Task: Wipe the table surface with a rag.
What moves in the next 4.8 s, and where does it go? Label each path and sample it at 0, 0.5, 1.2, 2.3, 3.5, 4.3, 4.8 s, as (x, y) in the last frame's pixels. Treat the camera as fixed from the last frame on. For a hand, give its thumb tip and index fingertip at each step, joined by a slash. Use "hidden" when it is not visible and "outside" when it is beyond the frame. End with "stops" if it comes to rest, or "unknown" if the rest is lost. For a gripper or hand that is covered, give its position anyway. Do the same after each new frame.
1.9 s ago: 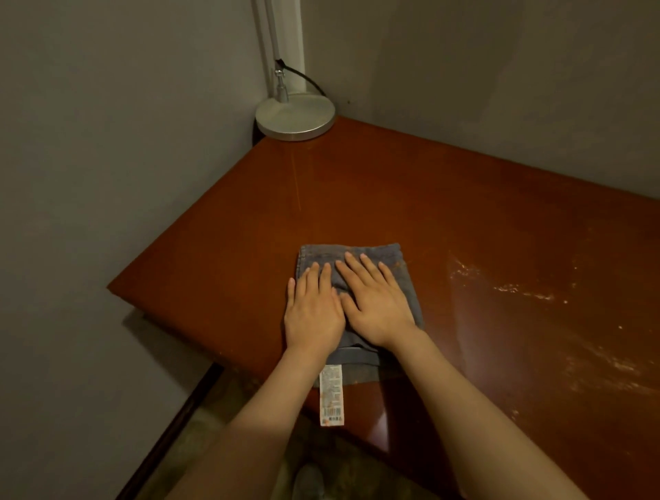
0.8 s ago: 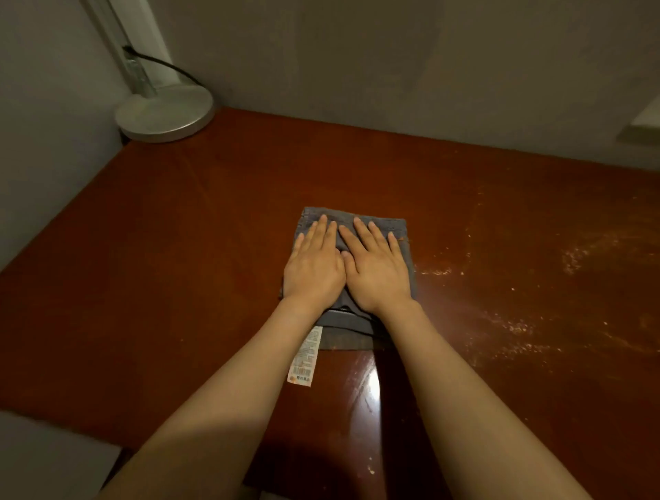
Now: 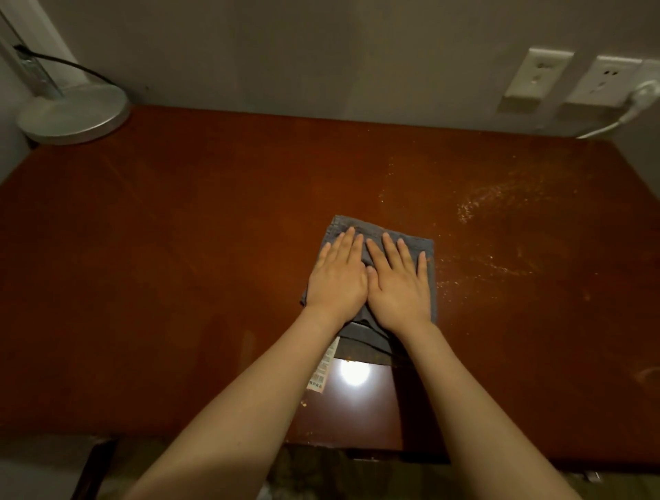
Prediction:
gray rag with white tag: (370, 290) (369, 360) (357, 369) (197, 382) (19, 398) (15, 423) (12, 421)
left hand: (365, 258)/(356, 225) (359, 321)/(348, 280) (344, 339)/(334, 296) (164, 361)/(167, 313) outside (6, 410)/(15, 357) (7, 407)/(14, 358)
right hand: (369, 262)/(371, 234) (365, 333)/(361, 291) (350, 340)/(349, 302) (174, 360)/(189, 314) outside (138, 335)/(131, 345) (108, 359)/(100, 369)

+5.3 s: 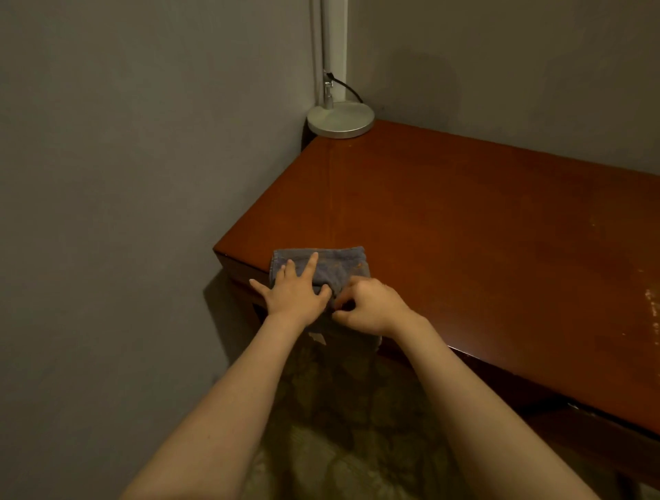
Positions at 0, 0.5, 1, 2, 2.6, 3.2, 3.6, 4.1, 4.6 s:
gray rag with white tag: (324, 293) (325, 294) (351, 299) (301, 283) (201, 275) (401, 320) (498, 352) (437, 318) (641, 411)
left hand: (329, 283)/(316, 249) (315, 288)/(300, 256) (348, 310)/(328, 265) (286, 283)/(276, 250) (193, 286)/(183, 273) (392, 327)/(380, 301) (481, 386)/(470, 350) (423, 296)/(425, 267) (619, 404)/(620, 359)
right hand: (332, 304)/(340, 312) (326, 307)/(341, 264) (358, 314)/(368, 270) (309, 289)/(316, 253) (216, 276)/(207, 251) (423, 344)/(416, 296) (512, 379)/(528, 325) (460, 324)/(457, 283) outside

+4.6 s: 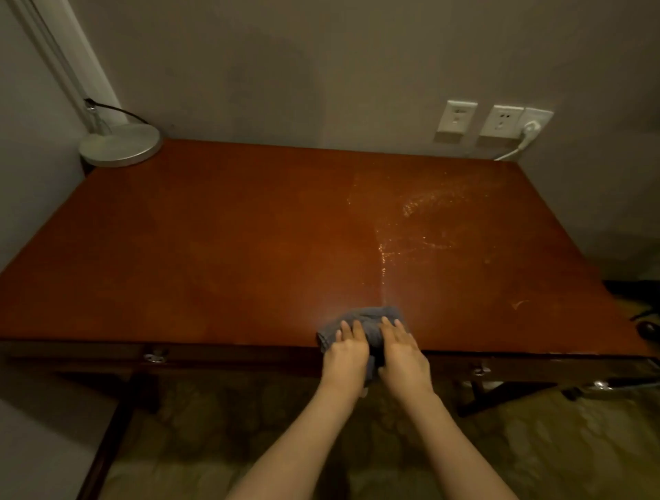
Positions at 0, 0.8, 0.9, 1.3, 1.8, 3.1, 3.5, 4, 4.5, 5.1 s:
gray rag with white tag: (366, 338) (390, 343) (390, 343) (353, 341) (434, 341) (385, 287) (380, 241) (371, 198) (367, 171) (323, 179)
left hand: (352, 339)/(352, 306) (374, 412)/(378, 363) (373, 404)/(377, 361) (333, 365)/(341, 357) (413, 405)/(417, 355) (375, 262)/(376, 239) (372, 220)/(372, 200) (363, 180)/(362, 163) (360, 154)/(359, 140) (313, 166)/(314, 159)
right hand: (384, 354)/(383, 306) (403, 405)/(401, 359) (402, 408)/(398, 362) (375, 380)/(364, 354) (439, 400)/(443, 349) (383, 266)/(391, 245) (379, 222)/(385, 207) (370, 181)/(374, 170) (366, 156)/(370, 146) (322, 160)/(324, 152)

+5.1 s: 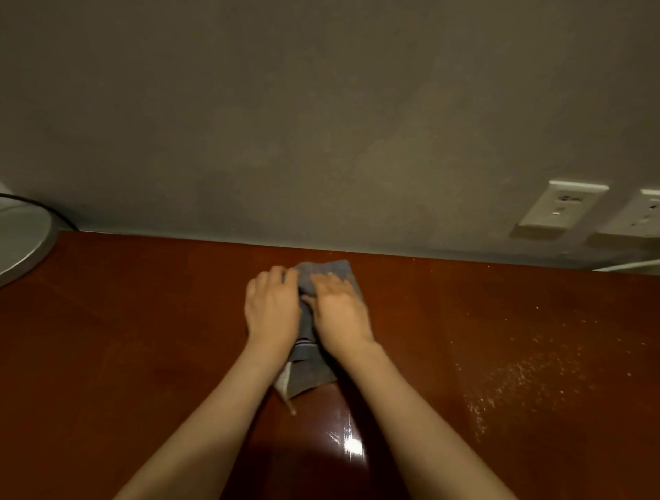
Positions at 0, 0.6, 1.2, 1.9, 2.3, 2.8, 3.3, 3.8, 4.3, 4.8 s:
gray rag with white tag: (307, 324) (387, 299) (376, 296) (310, 286) (447, 300) (391, 310) (551, 326) (574, 353) (448, 372) (580, 399)
left hand: (291, 299)/(293, 280) (373, 274)/(365, 243) (359, 288)/(362, 271) (294, 255)/(297, 232) (428, 280)/(429, 255) (379, 280)/(373, 252) (538, 294)/(536, 267) (565, 325)/(561, 310) (425, 345)/(429, 307) (573, 357)/(562, 321)
right hand: (306, 292)/(312, 269) (384, 271)/(387, 245) (382, 297)/(375, 272) (323, 261)/(317, 233) (458, 285)/(453, 252) (394, 286)/(395, 258) (564, 302)/(561, 277) (591, 360)/(570, 321) (462, 347)/(457, 312) (596, 372)/(589, 336)

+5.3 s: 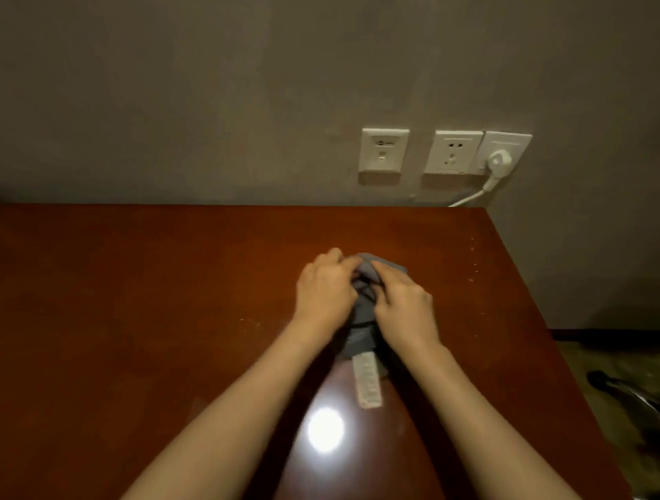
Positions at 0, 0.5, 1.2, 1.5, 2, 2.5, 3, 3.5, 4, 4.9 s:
gray rag with white tag: (364, 307) (193, 334) (399, 364) (360, 326) (290, 317) (268, 270) (304, 253) (333, 267) (218, 249) (334, 283)
left hand: (350, 275)/(358, 256) (178, 306)/(185, 288) (405, 386)/(380, 373) (344, 293)/(346, 275) (276, 298)/(268, 276) (251, 297)/(247, 271) (287, 224)/(293, 218) (319, 267)/(325, 249) (197, 231)/(196, 213) (321, 260)/(323, 235)
right hand: (377, 288)/(373, 257) (208, 321)/(208, 284) (412, 351)/(406, 315) (378, 316)/(374, 276) (277, 306)/(293, 277) (264, 251)/(272, 229) (306, 239)/(318, 222) (346, 266)/(355, 243) (227, 232)/(222, 210) (338, 270)/(354, 251)

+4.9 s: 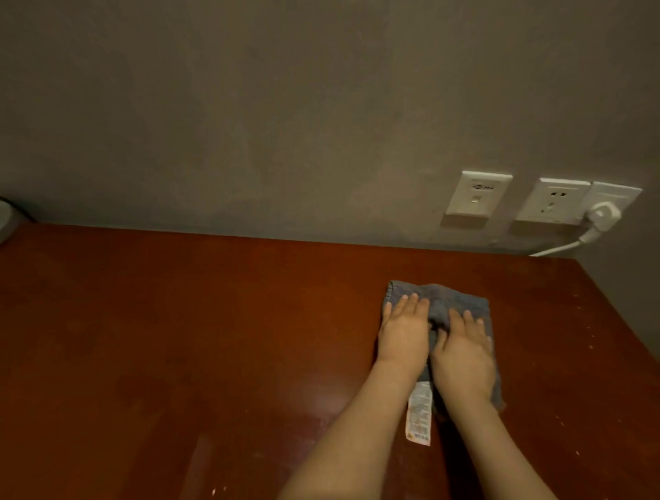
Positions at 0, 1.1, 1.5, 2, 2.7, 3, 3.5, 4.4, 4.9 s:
gray rag with white tag: (436, 343) (307, 379) (227, 483) outside outside outside outside outside outside
left hand: (422, 315)/(419, 286) (284, 353)/(283, 335) (182, 464)/(193, 437) outside outside outside outside outside outside
right hand: (443, 329)/(456, 306) (311, 355)/(311, 323) (235, 452)/(231, 402) outside outside outside outside outside outside

